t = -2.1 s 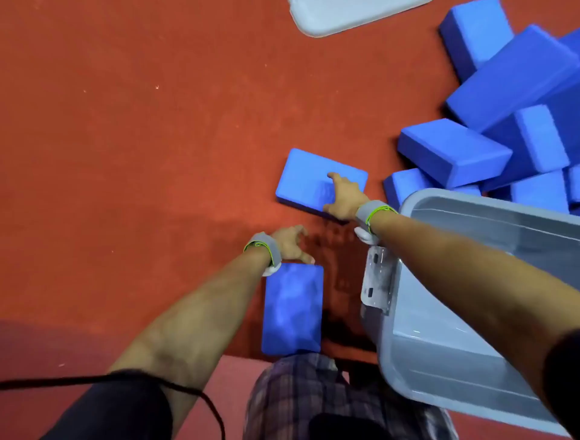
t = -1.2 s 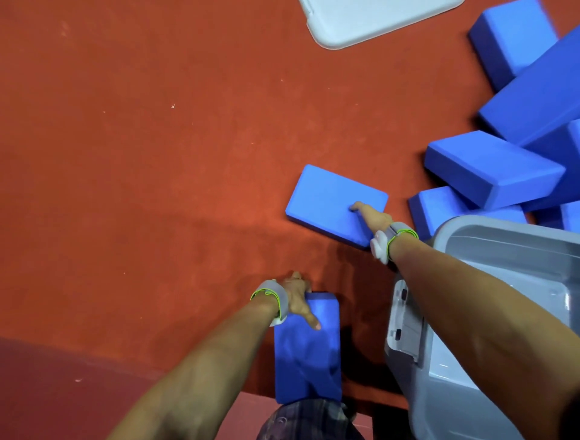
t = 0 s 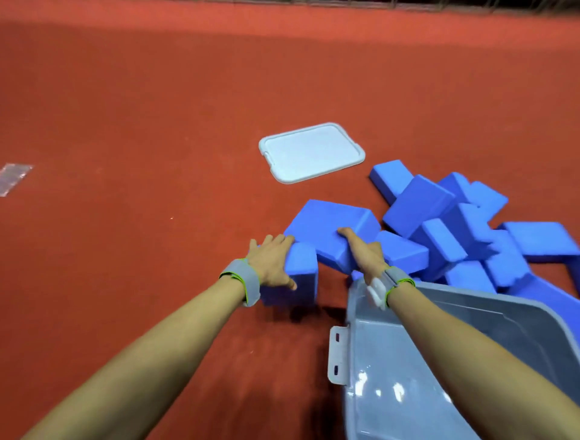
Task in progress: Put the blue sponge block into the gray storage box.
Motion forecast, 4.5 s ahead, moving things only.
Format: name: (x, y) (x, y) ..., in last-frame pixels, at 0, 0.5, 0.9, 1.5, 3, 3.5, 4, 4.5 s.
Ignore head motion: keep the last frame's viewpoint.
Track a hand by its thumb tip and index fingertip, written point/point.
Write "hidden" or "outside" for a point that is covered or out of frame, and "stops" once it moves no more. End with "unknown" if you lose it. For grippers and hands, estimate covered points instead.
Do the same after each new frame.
blue sponge block: (293, 275) (438, 290) (403, 349) (372, 352) (377, 328) stops
blue sponge block: (332, 232) (508, 273) (518, 344) (433, 397) (395, 402) (392, 409) (387, 406) (372, 403)
left hand: (298, 290)/(294, 243) (403, 278)/(457, 258) (379, 320)/(426, 327) (356, 343)/(391, 331) (378, 346)/(392, 327) (387, 362)/(398, 321) (376, 363)/(392, 319) (381, 350)/(392, 313)
right hand: (339, 227)/(355, 240) (531, 270)/(543, 279) (534, 342)/(573, 348) (430, 395)/(466, 399) (387, 401)/(425, 392) (381, 411)/(414, 396) (375, 408)/(409, 388) (365, 391)/(390, 373)

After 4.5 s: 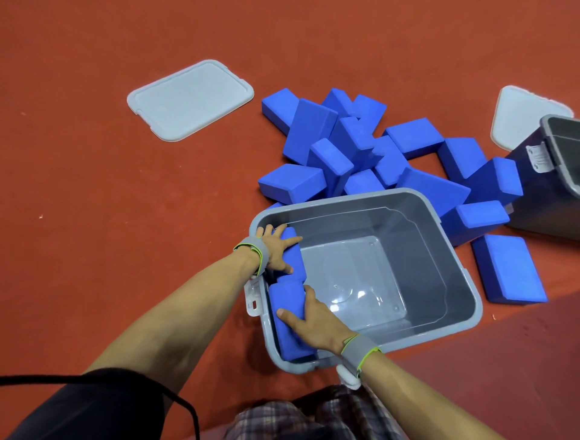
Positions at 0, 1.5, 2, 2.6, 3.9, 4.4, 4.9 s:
blue sponge block: (291, 318) (303, 317) (300, 318) (302, 319) (297, 318) stops
blue sponge block: (292, 182) (292, 182) (292, 182) (292, 182) (295, 171) (290, 134) (336, 141)
blue sponge block: (330, 165) (330, 165) (330, 165) (330, 165) (333, 157) (355, 144) (405, 158)
left hand: (293, 271)/(299, 236) (301, 283)/(302, 247) (294, 293)/(298, 245) (300, 284)/(300, 242) (298, 190)/(310, 151) (297, 160)/(324, 112) (347, 166)/(370, 120)
right hand: (278, 310)/(303, 287) (300, 313)/(304, 300) (298, 305)/(303, 302) (302, 297)/(321, 299) (335, 171)/(349, 148) (355, 162)/(377, 132) (400, 180)/(438, 148)

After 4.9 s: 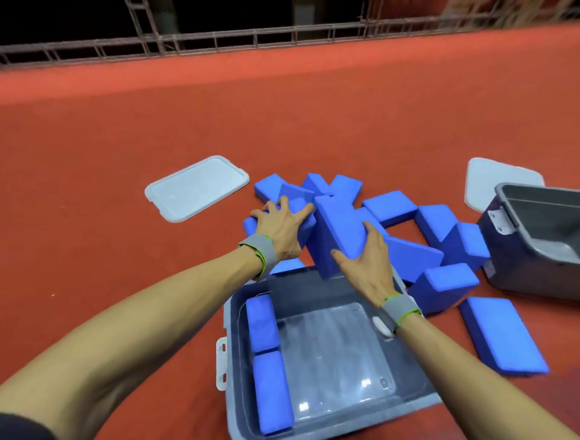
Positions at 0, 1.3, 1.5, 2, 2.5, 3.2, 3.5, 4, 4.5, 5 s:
blue sponge block: (280, 224) (298, 315) (302, 319) (288, 325) (285, 315) stops
blue sponge block: (336, 234) (357, 348) (346, 352) (336, 356) (310, 363) (300, 383) stops
left hand: (292, 243)/(307, 206) (284, 322)/(319, 315) (289, 330)/(320, 328) (293, 349)/(307, 317) (285, 341)/(304, 310) (299, 355)/(303, 324) (298, 355)/(303, 322) (323, 323)/(322, 304) (388, 303)/(386, 292) (423, 304)/(424, 292)
right hand: (335, 252)/(366, 224) (359, 357)/(389, 333) (346, 364)/(377, 338) (334, 375)/(362, 350) (304, 383)/(331, 355) (305, 382)/(314, 373) (305, 385)/(313, 373) (332, 355)/(332, 347) (404, 312)/(397, 305) (443, 320)/(435, 312)

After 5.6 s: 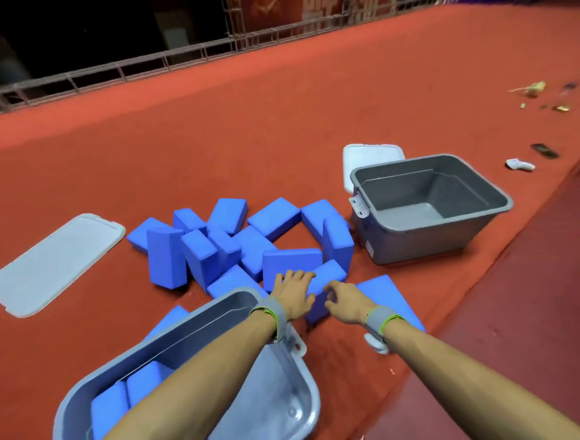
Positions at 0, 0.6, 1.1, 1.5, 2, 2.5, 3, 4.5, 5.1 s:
blue sponge block: (324, 287) (324, 291) (323, 291) (320, 293) (318, 295) (317, 296) (315, 298) (163, 369) (179, 390)
blue sponge block: (391, 302) (391, 302) (391, 302) (391, 302) (380, 314) (383, 331) (383, 332) (200, 344) (203, 400)
left hand: (313, 293)/(312, 272) (330, 286)/(328, 259) (328, 291)/(324, 261) (331, 297)/(325, 261) (331, 298)/(325, 263) (330, 300)/(324, 265) (329, 302)/(321, 267) (156, 351)/(111, 335) (183, 362)/(146, 353)
right hand: (329, 303)/(326, 292) (348, 277)/(345, 266) (338, 275)/(337, 269) (351, 285)/(344, 281) (361, 307)/(350, 288) (355, 321)/(347, 298) (353, 316)/(359, 301) (183, 331)/(207, 268) (190, 393)/(209, 327)

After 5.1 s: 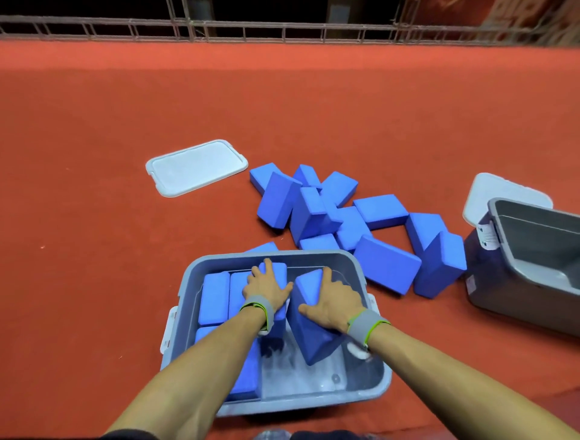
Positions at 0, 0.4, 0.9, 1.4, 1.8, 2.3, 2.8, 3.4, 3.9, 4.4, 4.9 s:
blue sponge block: (274, 302) (272, 305) (273, 308) (274, 303) (273, 290) (271, 295) (271, 298) (272, 298) (272, 290) stops
blue sponge block: (315, 316) (309, 315) (310, 327) (312, 345) (287, 354) (281, 358) (278, 362) (280, 366) (279, 363) (270, 355) (270, 355)
left hand: (291, 283)/(265, 261) (276, 312)/(267, 278) (269, 330)/(282, 292) (274, 323)/(284, 289) (264, 320)/(286, 290) (284, 317)/(279, 292) (278, 328)/(277, 299) (280, 329)/(279, 297) (279, 325)/(280, 295) (311, 281)/(317, 268) (359, 251)/(372, 246)
right hand: (301, 305)/(328, 266) (295, 303)/(320, 273) (294, 321)/(316, 277) (293, 340)/(315, 302) (270, 344)/(293, 315) (259, 347)/(281, 312) (273, 354)/(293, 314) (274, 355)/(286, 318) (269, 351)/(289, 328) (323, 293)/(323, 285) (397, 273)/(395, 268)

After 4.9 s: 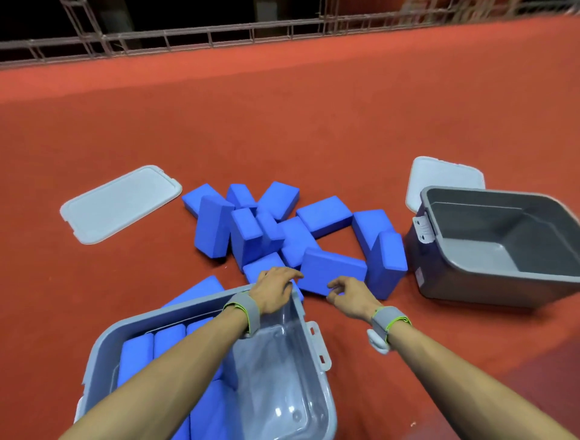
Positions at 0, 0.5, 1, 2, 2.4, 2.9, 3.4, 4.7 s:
blue sponge block: (332, 272) (332, 272) (332, 272) (333, 281) (335, 282) (315, 259) (251, 238) (232, 331)
blue sponge block: (386, 264) (386, 264) (385, 259) (384, 260) (384, 258) (365, 258) (311, 234) (267, 328)
left hand: (287, 284)/(301, 274) (325, 272)/(331, 261) (336, 266)/(342, 260) (352, 280)/(351, 253) (363, 285)/(363, 264) (313, 272)/(300, 243) (255, 246)/(220, 246) (241, 323)/(203, 314)
right hand: (330, 299)/(329, 292) (379, 265)/(385, 252) (377, 262)/(393, 240) (378, 264)/(392, 240) (376, 263)/(393, 240) (363, 263)/(372, 233) (310, 255)/(320, 214) (254, 349)/(257, 305)

